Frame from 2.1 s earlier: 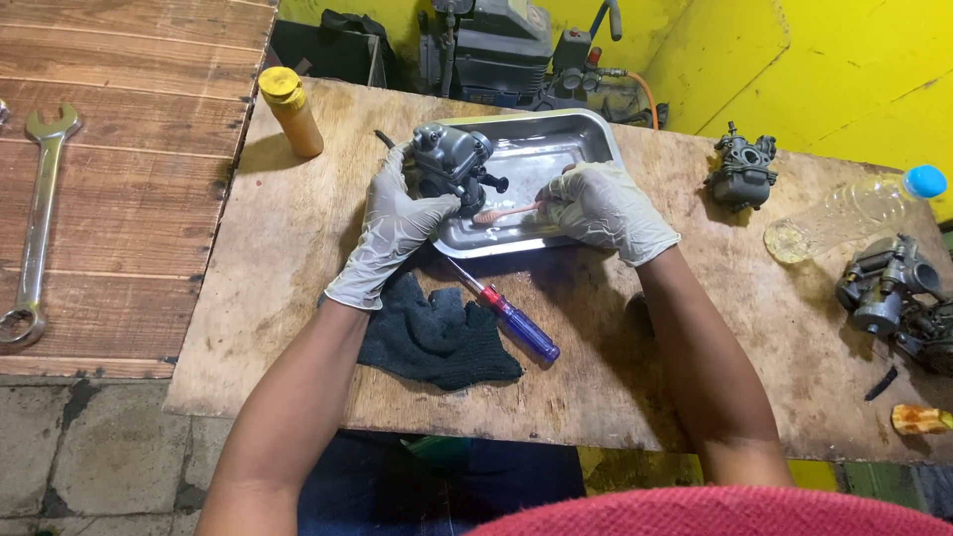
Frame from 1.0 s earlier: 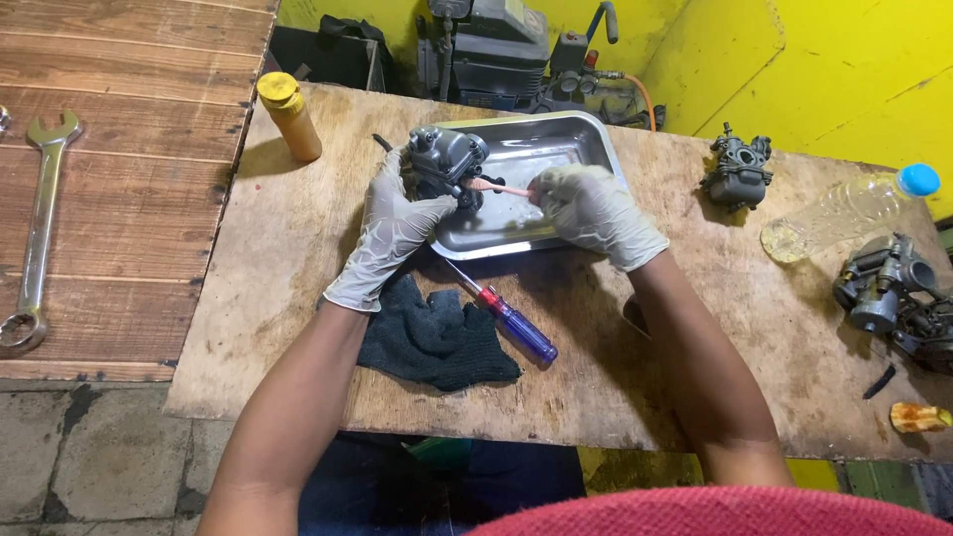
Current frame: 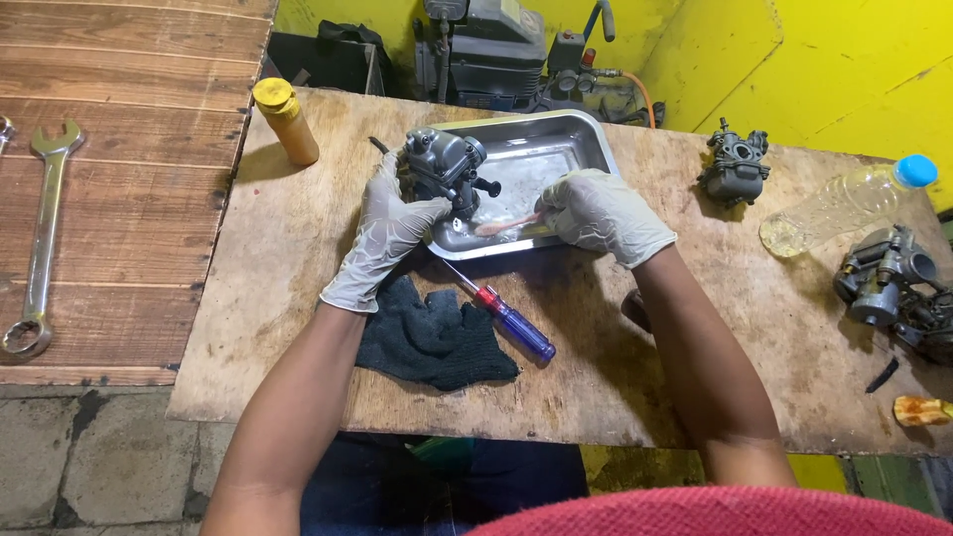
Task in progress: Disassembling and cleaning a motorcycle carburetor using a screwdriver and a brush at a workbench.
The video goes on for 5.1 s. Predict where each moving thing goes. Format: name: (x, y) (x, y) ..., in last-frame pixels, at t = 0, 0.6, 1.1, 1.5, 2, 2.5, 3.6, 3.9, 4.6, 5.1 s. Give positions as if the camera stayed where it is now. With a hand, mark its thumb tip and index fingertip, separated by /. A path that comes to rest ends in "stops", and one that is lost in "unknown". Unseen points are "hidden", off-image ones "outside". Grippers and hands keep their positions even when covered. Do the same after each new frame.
small grey carburetor with black knob: (444, 167) (442, 166) (441, 165) (440, 166) (442, 167) (442, 168) (454, 185) (457, 189) (456, 198) (457, 199)
pink toothbrush: (518, 223) (514, 226) (516, 213) (536, 182) (539, 190) (540, 194) (529, 172) (534, 162) (545, 171) (528, 214)
left hand: (448, 201)/(422, 147) (452, 198)/(422, 143) (454, 195)/(425, 145) (450, 193)/(421, 141) (449, 196)/(422, 145) (451, 199)/(424, 146) (437, 219)/(424, 149) (440, 223)/(429, 145) (451, 233)/(445, 150) (451, 231)/(444, 151)
right hand: (545, 221)/(548, 217) (534, 228)/(539, 224) (543, 222)/(549, 212) (564, 189)/(558, 181) (569, 193)/(561, 191) (569, 201)/(568, 200) (558, 179)/(550, 175) (562, 175)/(559, 173) (574, 184)/(567, 171) (556, 215)/(546, 207)

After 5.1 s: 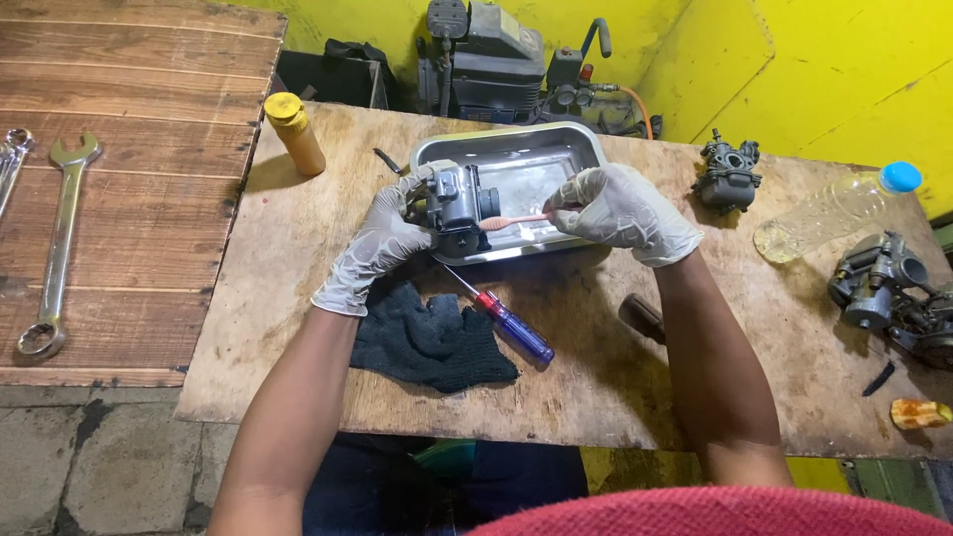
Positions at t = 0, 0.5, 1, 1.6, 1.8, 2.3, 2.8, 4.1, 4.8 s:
small grey carburetor with black knob: (457, 205) (456, 206) (458, 193) (466, 189) (471, 193) (459, 183) (458, 183) (519, 148) (539, 137)
pink toothbrush: (526, 219) (521, 215) (508, 219) (515, 203) (515, 193) (513, 204) (462, 218) stops
left hand: (452, 236)/(445, 160) (458, 240)/(451, 164) (459, 231)/(441, 153) (468, 215)/(441, 155) (473, 214)/(456, 158) (460, 212)/(431, 156) (465, 216)/(433, 167) (457, 202)/(441, 154) (454, 203)/(437, 154)
right hand: (553, 220)/(543, 212) (552, 219)/(544, 215) (537, 218)/(541, 217) (552, 214)/(560, 213) (559, 204)/(558, 198) (540, 211)/(528, 160) (464, 222)/(459, 136) (483, 191)/(548, 90) (503, 169)/(564, 83)

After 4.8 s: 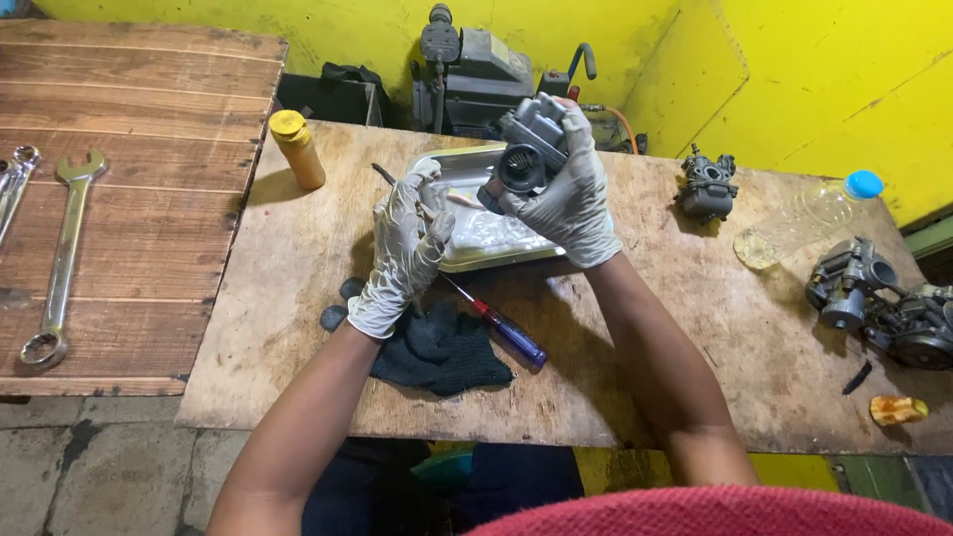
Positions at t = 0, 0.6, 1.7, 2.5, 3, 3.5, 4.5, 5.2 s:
small grey carburetor with black knob: (529, 149) (542, 145) (517, 161) (519, 161) (509, 166) (478, 185) (451, 180) (460, 191)
left hand: (450, 210)/(434, 166) (457, 211)/(435, 167) (459, 220)/(437, 173) (466, 220)/(440, 171) (481, 241)/(450, 174) (486, 237)/(460, 210) (458, 210)/(446, 206) (466, 222)/(456, 219)
right hand: (496, 179)/(551, 100) (502, 165)/(551, 113) (486, 194)/(530, 111) (468, 199)/(522, 113) (477, 201)/(507, 129) (445, 218)/(476, 138) (472, 223)/(489, 122) (454, 239)/(479, 131)

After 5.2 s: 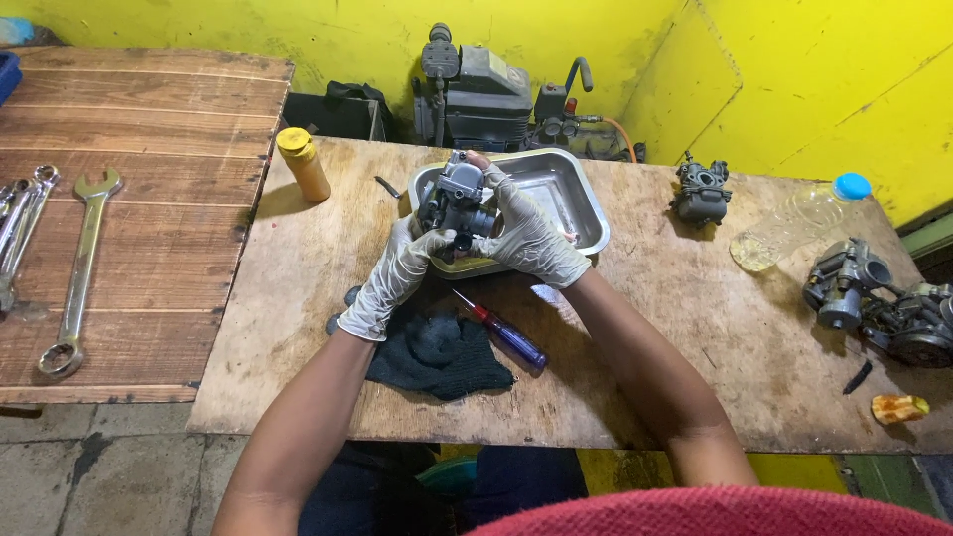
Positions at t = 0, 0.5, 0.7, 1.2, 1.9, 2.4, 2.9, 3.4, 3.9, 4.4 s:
small grey carburetor with black knob: (457, 201) (456, 204) (454, 205) (453, 204) (470, 202) (620, 215) (673, 257) (669, 263) stops
small dark grey carburetor: (700, 192) (700, 192) (700, 192) (700, 192) (700, 192) (700, 192) (700, 192) (696, 182) (691, 176) (642, 137)
left hand: (464, 230)/(454, 228) (450, 226)/(447, 223) (456, 229)/(450, 220) (458, 228)/(448, 219) (458, 218)/(462, 208) (469, 214)/(480, 213) (456, 219)/(467, 206) (450, 217)/(465, 204) (447, 213)/(462, 199) (458, 222)/(468, 211)
right hand: (451, 246)/(474, 142) (455, 244)/(465, 145) (471, 220)/(467, 154) (475, 205)/(466, 160) (447, 238)/(471, 152) (585, 244)/(607, 189) (652, 267)/(674, 220) (675, 193)/(715, 153) (674, 191)/(687, 168) (634, 159)/(646, 122)

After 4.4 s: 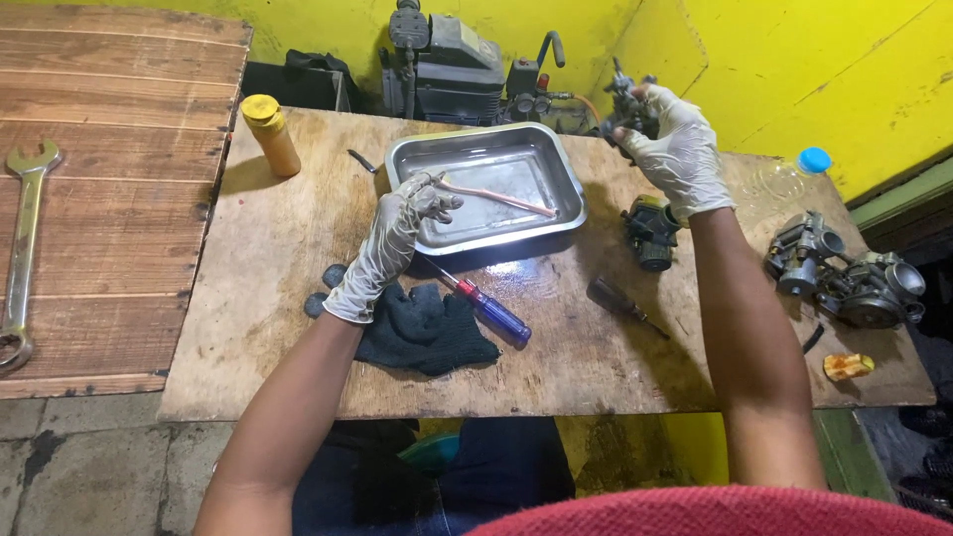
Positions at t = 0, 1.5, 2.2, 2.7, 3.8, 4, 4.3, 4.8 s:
small dark grey carburetor: (627, 109) (510, 151) (521, 157) (601, 127) (607, 159) stops
left hand: (445, 194)/(453, 184) (452, 195)/(437, 154) (450, 197)/(437, 155) (454, 201)/(439, 157) (462, 209)/(447, 172) stops
right hand: (617, 132)/(630, 95) (501, 187)/(523, 134) (516, 184)/(544, 124) (581, 153)/(593, 112) (662, 227)/(656, 208) (654, 228)/(649, 205) (639, 227)/(634, 205) (649, 225)/(652, 200)

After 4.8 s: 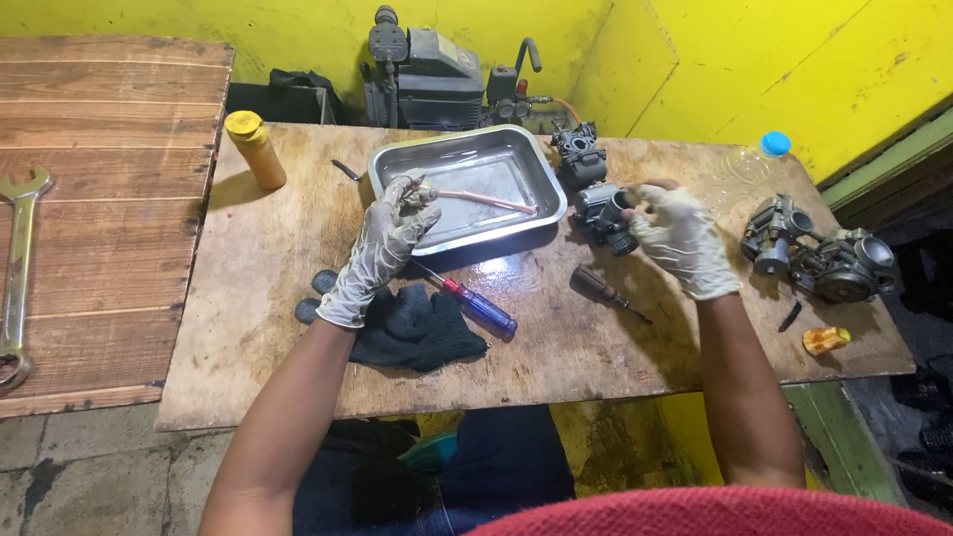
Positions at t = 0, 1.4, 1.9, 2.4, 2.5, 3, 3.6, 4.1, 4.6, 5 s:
large carburetor with round cap: (843, 268) (828, 263) (837, 264) (810, 225) (800, 211) (473, 193) (447, 208) (443, 214) (434, 208) (427, 219)
left hand: (438, 210)/(424, 178) (436, 211)/(425, 176) (435, 213)/(425, 178) (440, 209)/(428, 180) (438, 210)/(426, 180) (415, 195)/(402, 160) (454, 230)/(423, 162) (425, 178)/(433, 190) (402, 166)/(423, 189) (381, 162)/(410, 185)
right hand: (622, 215)/(622, 191) (854, 238)/(888, 217) (871, 249)/(878, 237) unknown

